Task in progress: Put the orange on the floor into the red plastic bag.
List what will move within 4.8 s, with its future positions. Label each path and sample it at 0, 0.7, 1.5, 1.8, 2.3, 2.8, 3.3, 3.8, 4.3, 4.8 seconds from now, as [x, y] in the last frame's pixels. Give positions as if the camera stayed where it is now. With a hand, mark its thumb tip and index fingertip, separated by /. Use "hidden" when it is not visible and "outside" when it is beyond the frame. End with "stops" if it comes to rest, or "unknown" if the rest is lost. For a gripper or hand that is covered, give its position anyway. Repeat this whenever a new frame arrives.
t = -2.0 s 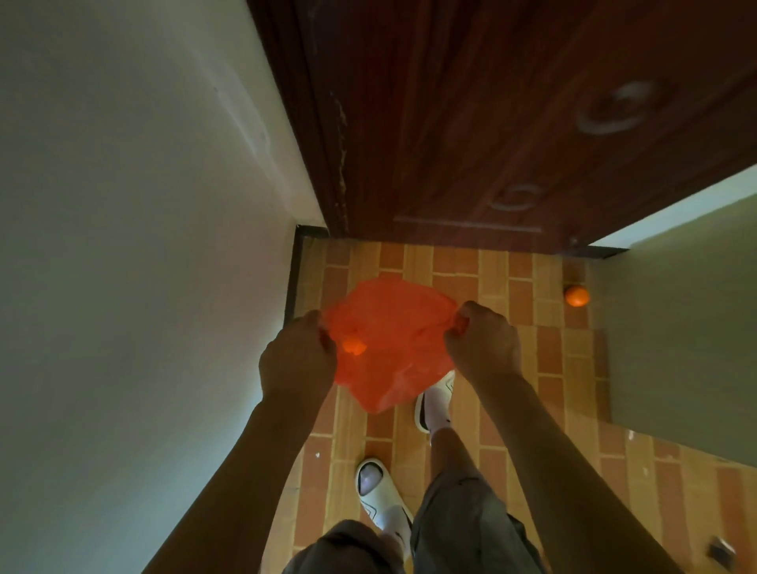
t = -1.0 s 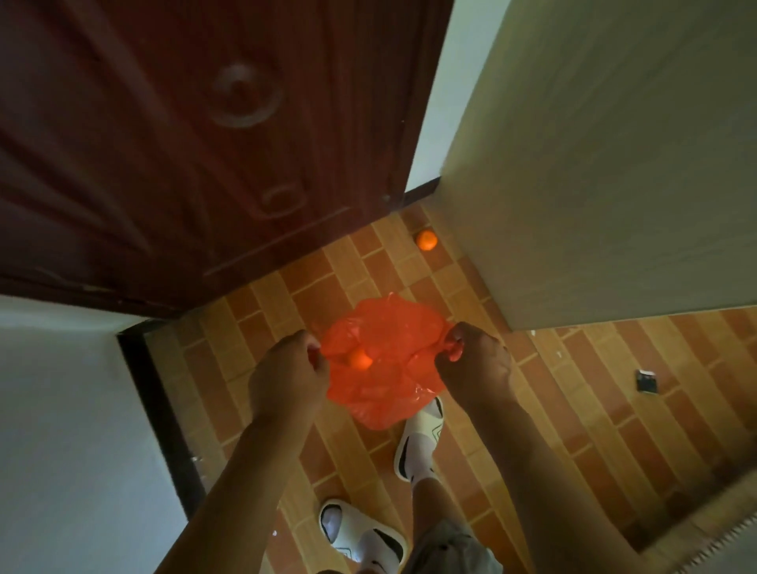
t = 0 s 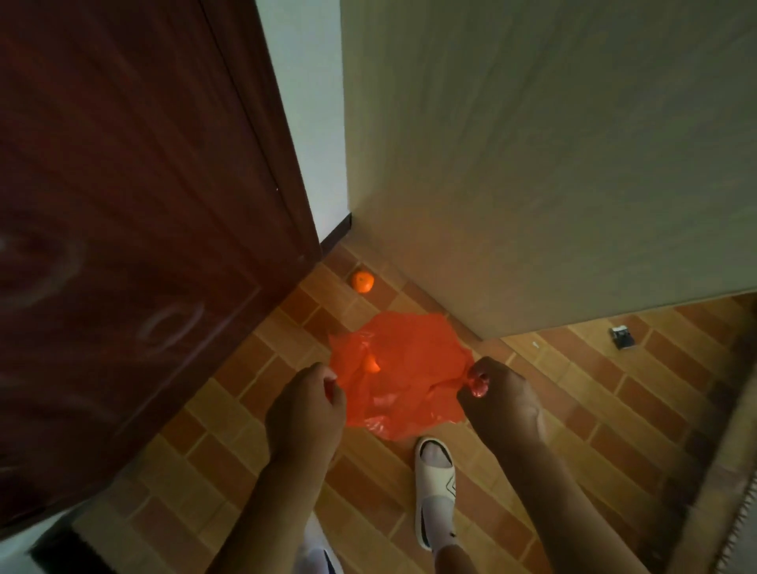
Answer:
red plastic bag: [400, 373] [398, 376] [379, 386] [376, 381] [393, 369] [394, 373] [394, 372] [391, 376] stops
orange: [370, 362] [388, 365] [365, 387] [363, 386] [372, 383] [377, 375] stops
left hand: [334, 380]/[333, 372] [364, 359]/[365, 352] [369, 317]/[369, 316] [344, 315]/[342, 309] [377, 350]/[390, 336] [371, 320]/[394, 304] [382, 350]/[382, 317] [361, 372]/[377, 329] [350, 371]/[375, 335] [339, 381]/[366, 343]
right hand: [466, 393]/[465, 383] [418, 369]/[423, 335] [388, 387]/[393, 348] [400, 365]/[396, 346] [429, 328]/[428, 317] [402, 378]/[412, 341] [412, 372]/[424, 344] [388, 379]/[388, 347] [395, 368]/[400, 347] [400, 395]/[406, 341]

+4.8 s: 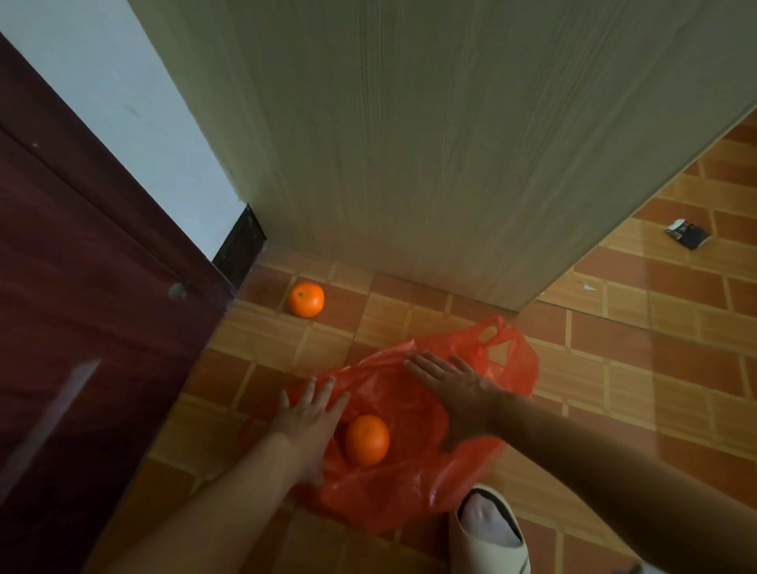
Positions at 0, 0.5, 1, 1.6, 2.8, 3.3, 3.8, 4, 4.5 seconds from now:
red plastic bag: [405, 433] [399, 423] [395, 397] [404, 398] [371, 417] [391, 408] stops
orange: [305, 298] [305, 298] [305, 298] [305, 298] [300, 302] [330, 309] [400, 404] stops
left hand: [319, 479]/[345, 387] [308, 429]/[335, 375] [364, 417]/[352, 355] [362, 467]/[357, 381] [273, 408]/[246, 356] [289, 405]/[271, 358] [318, 382]/[301, 335] [316, 383]/[299, 338] [322, 374]/[318, 342]
right hand: [438, 453]/[408, 355] [433, 428]/[421, 355] [414, 404]/[403, 345] [424, 467]/[410, 378] [309, 319]/[288, 283] [332, 330]/[321, 285] [405, 426]/[392, 375] [405, 428]/[392, 377] [438, 389]/[432, 344]

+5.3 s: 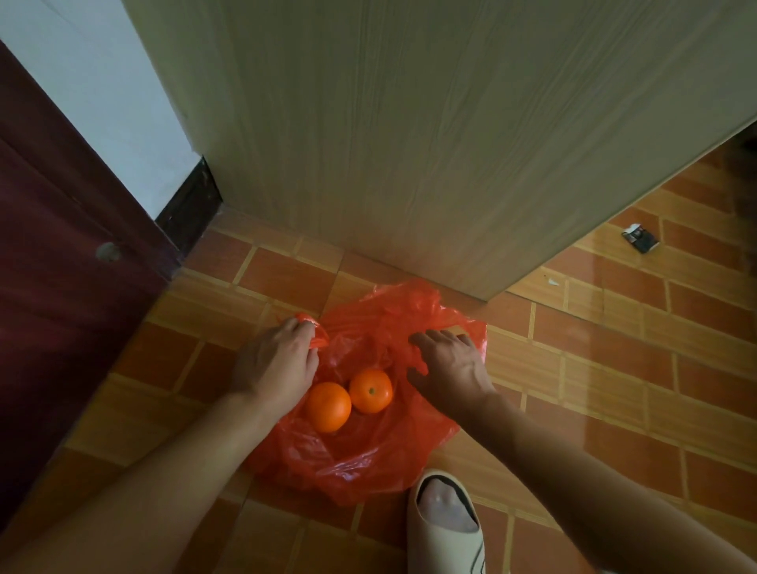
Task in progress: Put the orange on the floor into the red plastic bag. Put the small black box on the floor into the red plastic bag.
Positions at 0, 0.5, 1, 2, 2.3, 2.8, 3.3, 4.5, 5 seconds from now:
red plastic bag: [369, 396] [375, 390] [361, 394] [381, 395] [377, 399] [423, 326] hidden hidden hidden
orange: [371, 389] [371, 389] [371, 389] [371, 389] [372, 392] [401, 392] hidden hidden hidden
orange: [328, 407] [328, 407] [328, 407] [328, 407] [331, 407] [346, 400] hidden hidden hidden
left hand: [315, 344]/[312, 332] [330, 339]/[326, 323] [301, 342]/[298, 329] [343, 333]/[342, 326] [343, 327]/[338, 326] [303, 343]/[289, 361] unknown
right hand: [408, 368]/[410, 341] [431, 359]/[424, 346] [381, 324]/[387, 316] [426, 372]/[420, 367] [426, 347]/[407, 320] [516, 352]/[484, 317] unknown

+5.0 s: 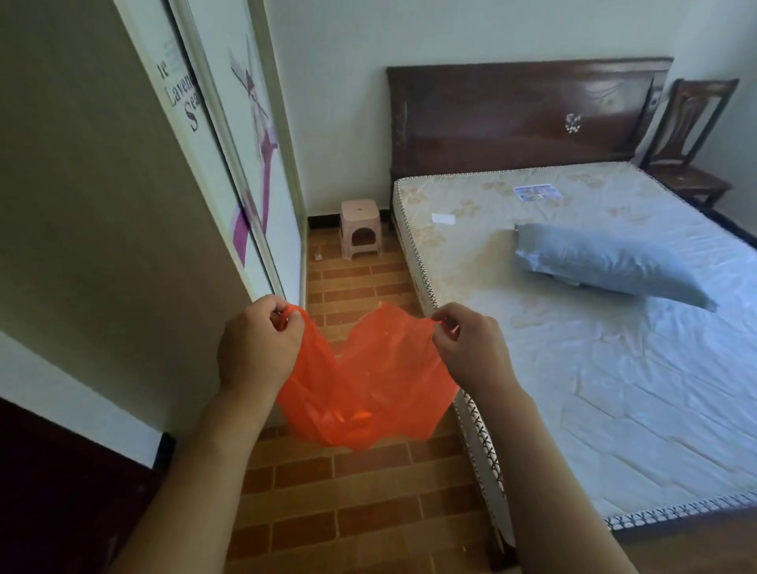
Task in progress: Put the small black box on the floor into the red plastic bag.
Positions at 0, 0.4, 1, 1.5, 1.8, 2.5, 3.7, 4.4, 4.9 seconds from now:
red plastic bag: [369, 381] [405, 366] [386, 305] [370, 249] [368, 242] [364, 270] [376, 336] [363, 345] [357, 357]
orange: [361, 418] [402, 403] hidden hidden hidden [357, 281] [365, 345] hidden hidden
orange: hidden hidden hidden hidden hidden [349, 284] [356, 347] hidden hidden
left hand: [297, 308]/[297, 316] [350, 295]/[347, 300] [348, 256]/[344, 258] [341, 221]/[338, 223] [339, 218]/[337, 220] [344, 272]/[344, 270] [354, 324]/[353, 324] [344, 328]/[339, 316] [325, 342]/[330, 326]
right hand: [438, 329]/[432, 323] [459, 328]/[454, 314] [437, 268]/[430, 267] [418, 233]/[411, 230] [408, 225]/[401, 223] [394, 274]/[390, 273] [398, 326]/[397, 324] [358, 318]/[354, 314] [362, 364]/[352, 354]

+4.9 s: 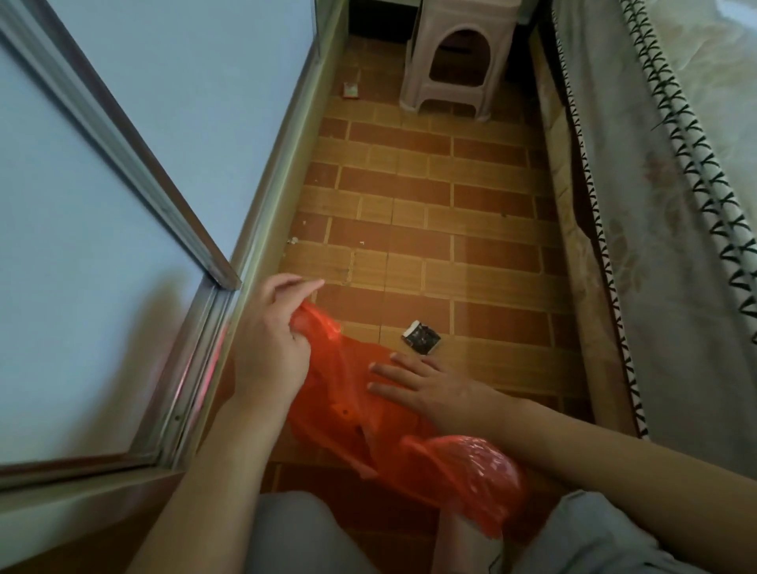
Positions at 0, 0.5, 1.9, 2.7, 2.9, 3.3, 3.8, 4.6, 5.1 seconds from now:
red plastic bag: [384, 420] [365, 391] [401, 367] [414, 365] [412, 369] [401, 389] [397, 398] [415, 387] [423, 382]
left hand: [284, 325]/[317, 276] [327, 299]/[335, 271] [344, 318]/[354, 259] [392, 330]/[396, 290] [384, 346]/[390, 307] [359, 341]/[370, 332] [392, 345]/[367, 312] [338, 358]/[347, 357] [389, 351]/[375, 354]
right hand: [396, 442]/[370, 379] [388, 572]/[313, 444] [498, 334]/[497, 292] [399, 434]/[375, 392] [389, 424]/[388, 415] [422, 370]/[414, 313] [425, 367]/[398, 341] [475, 347]/[466, 306] [397, 421]/[394, 366]

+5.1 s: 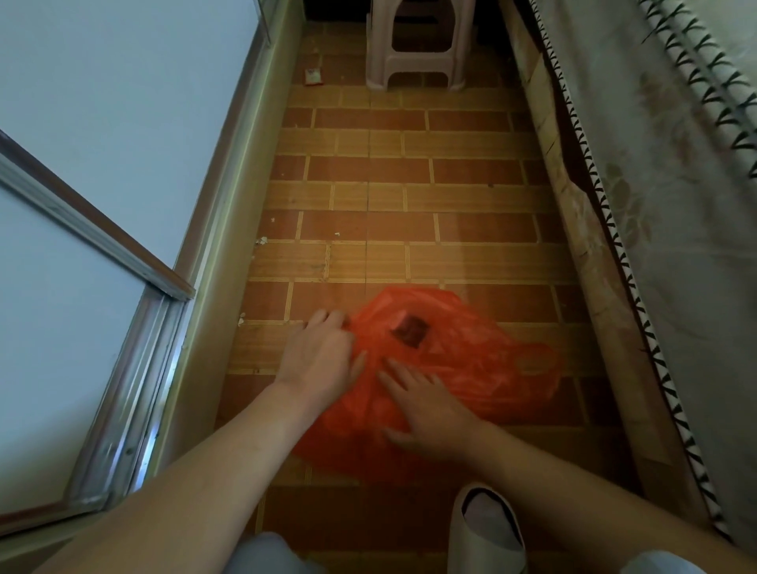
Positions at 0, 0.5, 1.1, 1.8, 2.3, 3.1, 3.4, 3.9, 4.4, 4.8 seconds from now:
red plastic bag: [408, 379] [398, 420] [389, 429] [399, 433] [400, 434] [389, 444] [392, 440] [391, 443] [386, 441] [381, 444]
small black box: [409, 329] [409, 329] [409, 329] [409, 329] [409, 329] [409, 329] [409, 329] [408, 330] [409, 331] [387, 339]
left hand: [363, 348]/[349, 353] [341, 381]/[361, 362] [327, 400]/[356, 367] [354, 380]/[340, 383] [341, 431]/[357, 360] [318, 451]/[338, 372] [334, 446]/[345, 363] [334, 425]/[342, 356] [322, 415]/[347, 359] [325, 406]/[340, 352]
right hand: [383, 428]/[376, 365] [416, 515]/[375, 470] [419, 390]/[388, 358] [404, 456]/[396, 367] [412, 523]/[377, 494] [442, 393]/[415, 369] [422, 350]/[416, 339] [420, 350]/[410, 311] [422, 344]/[410, 311] [396, 360]/[389, 319]

